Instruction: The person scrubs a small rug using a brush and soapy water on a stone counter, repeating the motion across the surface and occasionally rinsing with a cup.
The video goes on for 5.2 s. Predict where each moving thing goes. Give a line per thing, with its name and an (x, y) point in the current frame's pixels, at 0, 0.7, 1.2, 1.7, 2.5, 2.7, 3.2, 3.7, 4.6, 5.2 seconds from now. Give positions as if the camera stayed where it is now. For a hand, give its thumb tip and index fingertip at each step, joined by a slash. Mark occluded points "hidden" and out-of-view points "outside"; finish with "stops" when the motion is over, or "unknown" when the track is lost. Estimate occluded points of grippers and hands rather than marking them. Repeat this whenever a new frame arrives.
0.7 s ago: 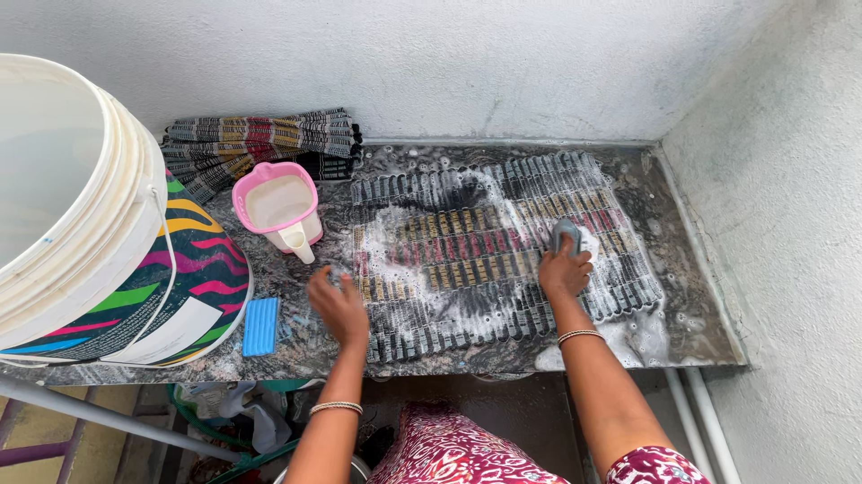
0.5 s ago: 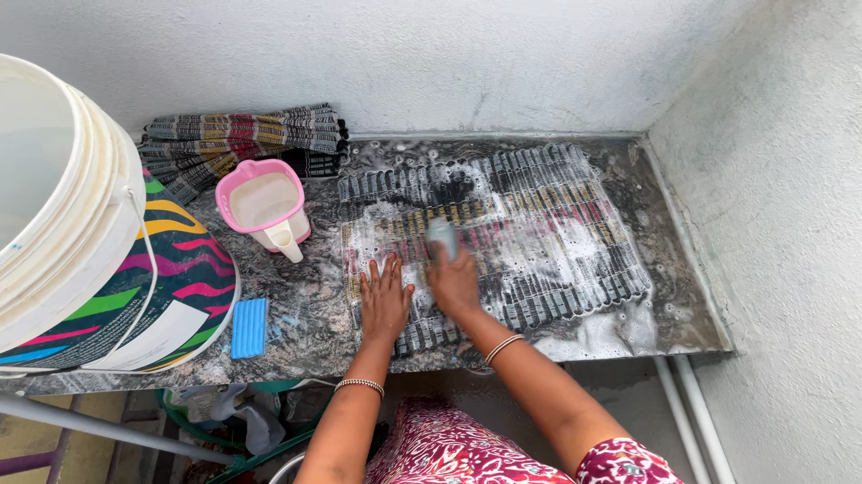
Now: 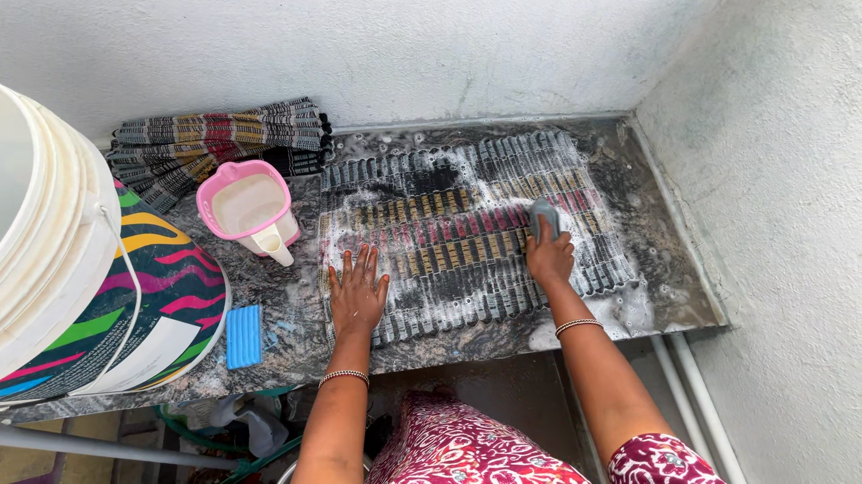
grey-blue scrub brush: (543, 221) (497, 259) (524, 250) (626, 263) (561, 218) (599, 238) (586, 223) (551, 201) (539, 170) (431, 178)
left hand: (386, 277)/(374, 249) (381, 271)/(371, 245) (449, 254)/(436, 229) (441, 262)/(430, 236) (431, 272)/(423, 246) (439, 275)/(428, 250) (435, 222)/(423, 197) (428, 221)/(418, 198) stops
right hand: (528, 239)/(539, 216) (493, 286)/(496, 259) (515, 280)/(519, 253) (608, 275)/(627, 256) (548, 236)/(559, 211) (581, 253)/(599, 232) (568, 234)/(590, 218) (536, 211)/(547, 189) (530, 184)/(541, 167) (425, 203)/(421, 180)

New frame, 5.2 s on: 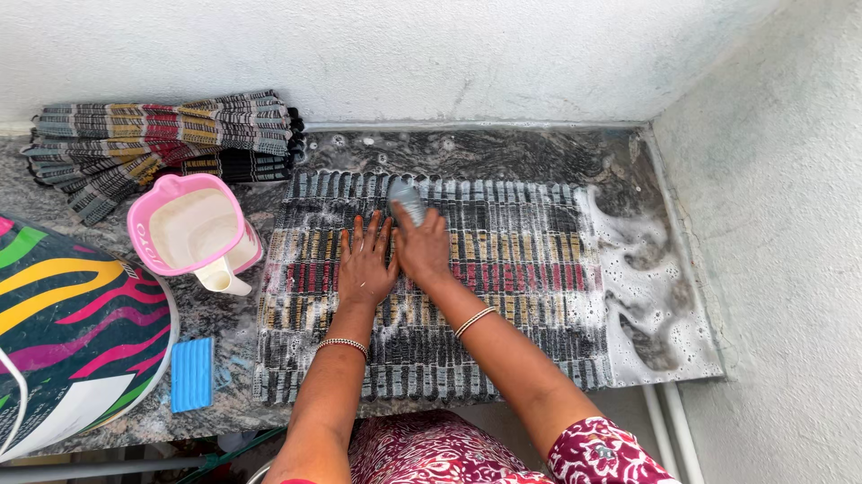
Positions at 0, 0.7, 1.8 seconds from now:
grey-blue scrub brush: (405, 202) (592, 202) (593, 269)
left hand: (396, 250)/(386, 220) (398, 252)/(385, 219) (553, 328)/(533, 291)
right hand: (398, 231)/(394, 203) (567, 211)/(595, 196) (572, 283)/(594, 262)

